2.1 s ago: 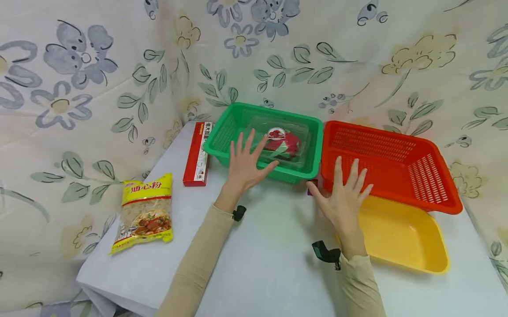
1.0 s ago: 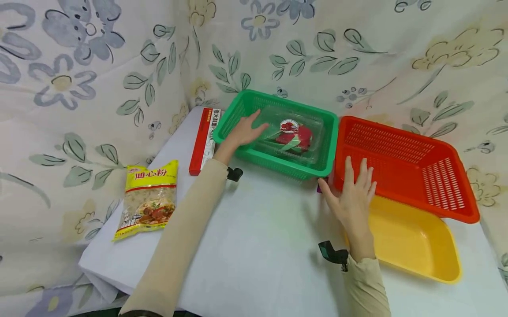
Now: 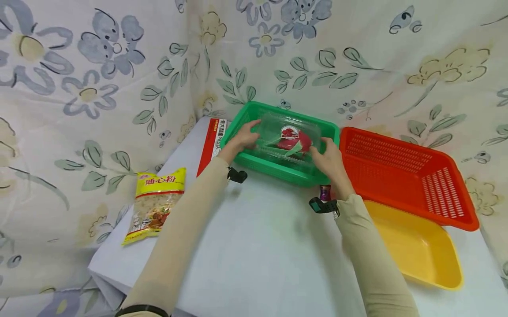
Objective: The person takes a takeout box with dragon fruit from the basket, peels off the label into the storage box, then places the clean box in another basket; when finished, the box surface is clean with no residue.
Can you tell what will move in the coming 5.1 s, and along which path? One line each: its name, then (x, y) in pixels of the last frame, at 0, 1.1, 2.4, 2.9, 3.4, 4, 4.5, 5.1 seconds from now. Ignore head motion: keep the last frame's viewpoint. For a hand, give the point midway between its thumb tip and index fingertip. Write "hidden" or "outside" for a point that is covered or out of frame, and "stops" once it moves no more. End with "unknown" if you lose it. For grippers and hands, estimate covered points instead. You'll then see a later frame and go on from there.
clear takeout box with dragon fruit: (289, 138) (311, 164) (302, 219) (301, 220) (300, 220) (297, 218) stops
round red and white label: (290, 133) (311, 154) (304, 213) (303, 212) stops
left hand: (260, 126) (265, 147) (263, 206) (262, 205) (274, 192) (281, 197) stops
right hand: (318, 142) (353, 177) (340, 243) (338, 239) (339, 235) (331, 214) (303, 206) (303, 205)

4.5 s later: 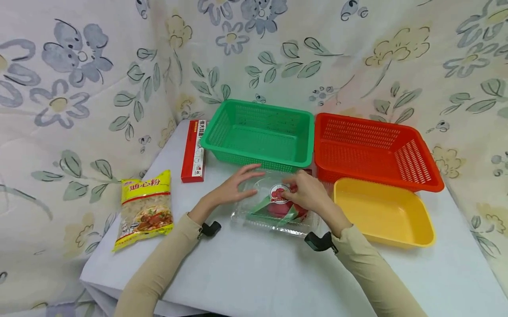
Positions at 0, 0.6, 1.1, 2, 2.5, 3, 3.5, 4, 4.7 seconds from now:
right hand: (281, 191) (281, 190) (280, 189) (270, 196) (270, 196) (273, 191) (278, 187) stops

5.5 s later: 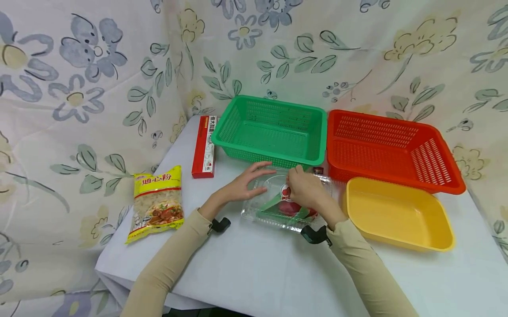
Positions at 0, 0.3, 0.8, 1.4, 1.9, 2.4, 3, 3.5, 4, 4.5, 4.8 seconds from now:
round red and white label: (287, 192) (287, 192) (290, 194) (293, 195) (297, 197) (302, 197) (304, 195) (309, 189) (319, 184) (369, 183) (378, 189)
right hand: (291, 187) (291, 185) (289, 187) (292, 188) (297, 189) (301, 188) (304, 187) (309, 183) (326, 179) (376, 177) (387, 183)

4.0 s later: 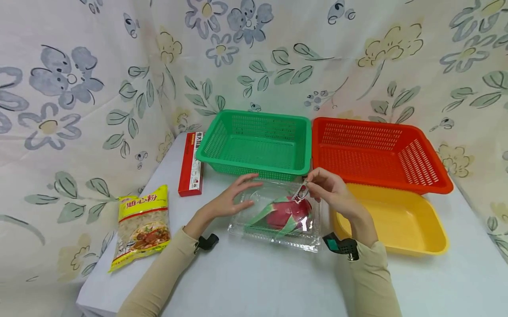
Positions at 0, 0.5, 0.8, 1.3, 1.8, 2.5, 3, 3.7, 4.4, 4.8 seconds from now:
round red and white label: (301, 193) (351, 189) (362, 194) (365, 206) (363, 214) (359, 229) stops
left hand: (257, 195) (256, 195) (256, 195) (256, 195) (256, 195) (256, 195) (256, 195) (285, 170) (316, 157) (317, 161)
right hand: (308, 187) (358, 182) (371, 187) (370, 199) (363, 200) (358, 194) (335, 192) (309, 191) (312, 192) (314, 193)

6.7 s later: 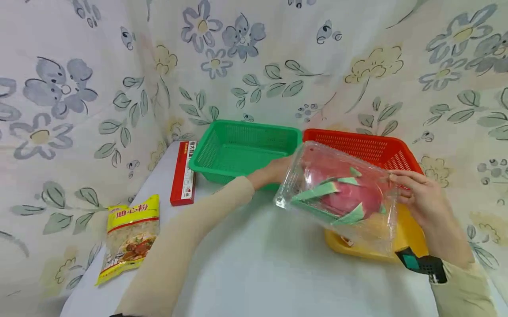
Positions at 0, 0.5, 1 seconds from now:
clear takeout box with dragon fruit: (340, 194) (350, 162) hidden
right hand: (393, 172) (405, 145) unknown

